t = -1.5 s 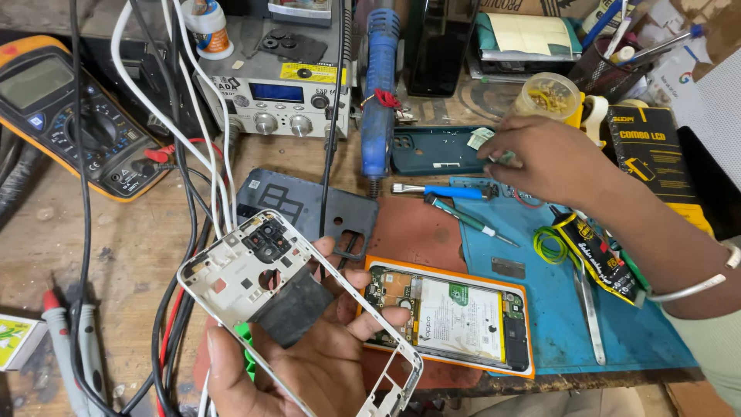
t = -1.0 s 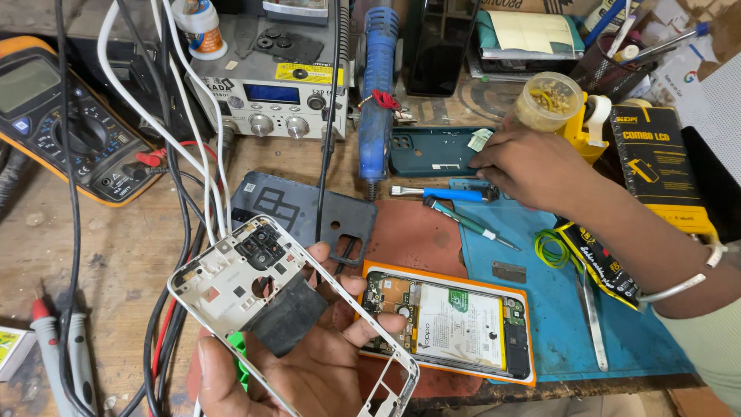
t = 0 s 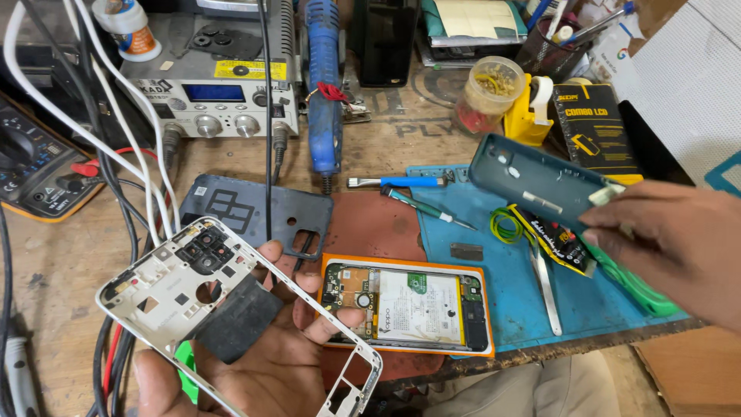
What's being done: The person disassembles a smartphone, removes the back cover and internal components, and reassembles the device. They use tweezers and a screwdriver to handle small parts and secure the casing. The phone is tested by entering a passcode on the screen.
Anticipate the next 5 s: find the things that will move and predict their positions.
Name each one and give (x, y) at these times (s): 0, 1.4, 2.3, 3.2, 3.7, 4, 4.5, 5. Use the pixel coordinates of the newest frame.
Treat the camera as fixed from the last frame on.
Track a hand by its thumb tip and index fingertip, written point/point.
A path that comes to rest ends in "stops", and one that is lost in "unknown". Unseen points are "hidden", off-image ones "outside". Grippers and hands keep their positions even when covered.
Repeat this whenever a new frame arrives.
white phone midframe: (237, 321) outside (214, 380) (315, 314) (374, 357) (368, 361) (362, 362) (315, 359)
dark teal phone case: (542, 185) (514, 243) stops
folded banknote: (606, 195) (568, 287) stops
opened smartphone on orange tray: (405, 307) (397, 313) (406, 291) stops
left hand: (135, 352)/(212, 246) outside/(67, 317) outside/(183, 292) (258, 343)/(237, 248) (386, 410)/(293, 291) outside/(280, 292) outside/(271, 284) (229, 412)/(193, 290)
right hand: (587, 238)/(585, 220) (445, 387)/(436, 310) (430, 197)/(431, 178) (364, 122)/(373, 116) (376, 314)/(353, 274) (365, 317)/(345, 279) (370, 279)/(353, 263) (597, 195)/(593, 175)

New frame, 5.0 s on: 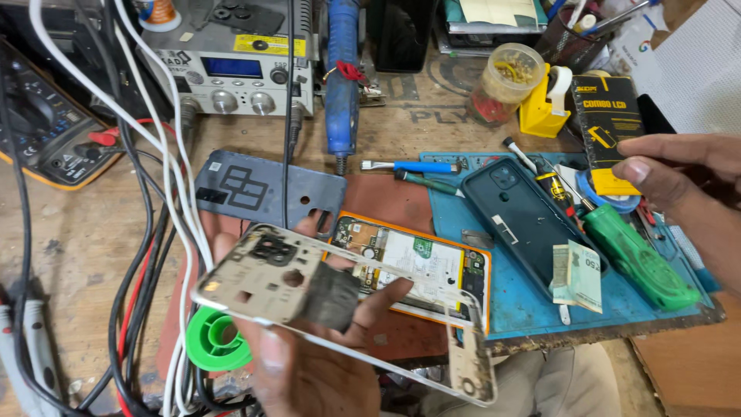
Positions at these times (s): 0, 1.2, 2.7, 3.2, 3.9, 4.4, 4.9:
white phone midframe: (342, 307) (336, 292) (332, 290) (368, 297) (352, 289) (354, 289) (371, 297)
dark teal phone case: (527, 226) (529, 212) (536, 215) (558, 213) (527, 211) stops
folded banknote: (577, 276) (546, 265) (522, 187) (522, 187) (552, 192) stops
metal tweezers: (564, 313) (564, 313) (564, 313) (564, 313) (564, 313) (552, 281) (623, 299)
left hand: (270, 336)/(225, 241) (272, 306)/(229, 235) (278, 311)/(230, 236) (328, 313)/(278, 230) (307, 311)/(261, 230) (307, 310)/(262, 227) (329, 319)/(281, 233)
right hand: (618, 171)/(614, 153) (548, 308)/(578, 246) (571, 282)/(574, 250) (547, 273)/(548, 258) (558, 200)/(554, 184) (570, 297)/(587, 293) (655, 300)/(662, 287)

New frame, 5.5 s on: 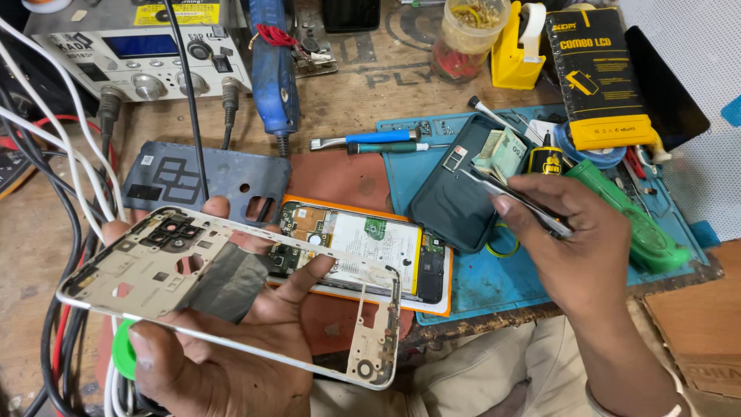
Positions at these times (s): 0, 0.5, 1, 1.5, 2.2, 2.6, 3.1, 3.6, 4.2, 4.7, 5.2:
white phone midframe: (232, 292) (248, 271) (251, 268) (250, 266) (248, 267) (250, 272) (235, 279) (220, 279) (236, 297) (225, 294) (295, 299)
metal tweezers: (515, 199) (501, 189) (495, 190) (497, 189) (516, 213) (535, 239) (502, 233) (547, 233) (492, 268) stops
small white side button: (452, 169) (452, 169) hidden hidden (449, 185) (466, 207) (460, 216) (454, 216) (454, 216) (445, 217) (439, 211)
left hand: (134, 331)/(115, 229) (168, 300)/(148, 220) (176, 296)/(154, 220) (176, 298)/(153, 225) (175, 300)/(156, 225) (170, 302)/(147, 221) (156, 310)/(135, 227) (135, 308)/(122, 226) (137, 343)/(125, 233) (126, 333)/(143, 231) (205, 326)/(209, 222)
right hand: (504, 204)/(515, 185) (485, 192)/(498, 174) (477, 193)/(492, 177) (481, 191)/(495, 175) (502, 213)/(516, 195) (528, 252)/(541, 225) (505, 253)/(485, 219) (535, 263)/(523, 214) (490, 241)/(479, 217) (452, 221)/(441, 210) (433, 218)/(437, 196)

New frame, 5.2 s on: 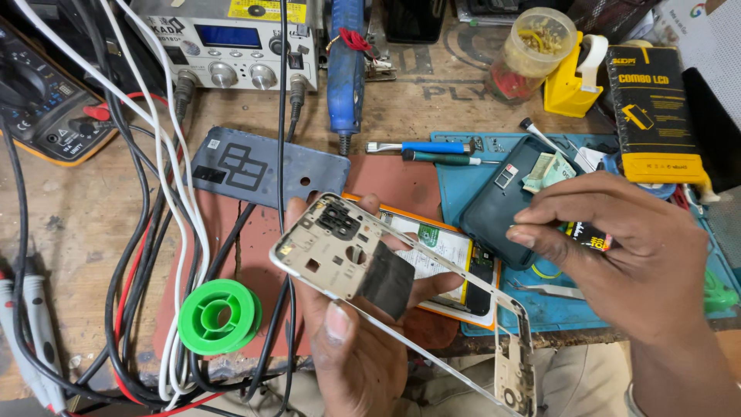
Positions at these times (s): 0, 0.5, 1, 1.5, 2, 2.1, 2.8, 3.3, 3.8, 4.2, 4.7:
white phone midframe: (399, 295) (422, 301) (429, 310) (434, 306) (414, 322) (415, 322) (422, 317) (419, 297) (439, 311) (427, 305) (488, 355)
small white side button: (513, 226) (476, 231) (466, 238) (450, 260) hidden hidden hidden hidden hidden hidden hidden
left hand: (341, 311)/(301, 210) (372, 322)/(333, 211) (386, 343)/(346, 220) (371, 309)/(368, 204) (356, 283)/(428, 245) (359, 282)/(429, 245) (367, 280)/(431, 232) (367, 303)/(353, 202) (387, 321)/(361, 213) (371, 301)/(342, 211) (393, 326)/(371, 242)
right hand: (521, 232)/(532, 211) (489, 241)/(487, 213) (484, 244)/(477, 226) (472, 279)/(449, 252) (473, 324)/(446, 313) (465, 327)/(441, 317) (488, 317)/(457, 318) (486, 277)/(460, 247) (470, 280)/(458, 256) (484, 304)/(470, 276) (546, 328)/(531, 320)

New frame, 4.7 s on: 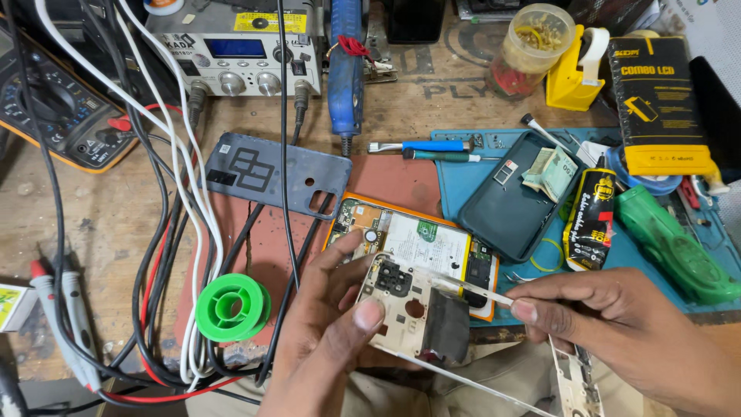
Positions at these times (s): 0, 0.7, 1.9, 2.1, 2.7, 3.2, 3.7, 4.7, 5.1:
white phone midframe: (469, 336) (469, 401) (478, 368) (487, 321) (488, 184) (489, 142) (504, 132) (500, 143) (497, 154)
yellow tape dispenser: (577, 72) (577, 72) (668, 30) (631, 26) (458, 70) (453, 51) (457, 47) (461, 55) (462, 64)
piece of white tape: hidden hidden hidden hidden hidden hidden hidden (488, 83) (501, 91)
left hand: (372, 305)/(361, 235) (455, 364)/(438, 365) (462, 309)/(431, 328) (472, 273)/(456, 253) (482, 147)/(457, 110) (487, 109)/(459, 75) (498, 100)/(464, 73) (497, 117)/(472, 83) (495, 127)/(463, 81)
right hand: (530, 314)/(519, 308) (529, 376)/(509, 364) (662, 53)/outside (637, 68)/outside (491, 47)/(495, 60) (477, 37)/(473, 51) (483, 38)/(481, 44) (484, 82)/(481, 84) (508, 79)/(502, 77)

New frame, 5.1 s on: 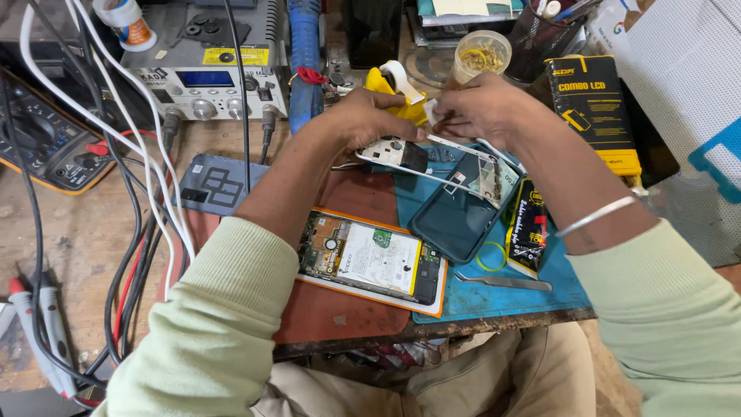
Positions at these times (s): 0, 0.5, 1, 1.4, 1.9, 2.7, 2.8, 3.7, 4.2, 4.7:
white phone midframe: (431, 164) (396, 334) outside outside outside outside outside (376, 414) (376, 393) (381, 375)
yellow tape dispenser: (394, 90) (397, 144) stops
piece of white tape: (432, 111) (452, 247) outside outside outside outside outside (391, 363) (382, 345) (380, 325)
left hand: (422, 142)/(402, 103) (404, 295)/(431, 220) outside/(447, 378) outside/(436, 388) outside/(432, 395) outside/(424, 386) outside/(415, 381) (368, 383)/(386, 341) (357, 347)/(376, 343) (356, 319)/(379, 319)
right hand: (434, 102)/(433, 99) (489, 252)/(460, 250) outside outside/(383, 396) outside/(375, 398) outside/(377, 395) outside/(382, 399) (414, 399)/(417, 346) (406, 369)/(407, 336) (409, 339)/(413, 317)

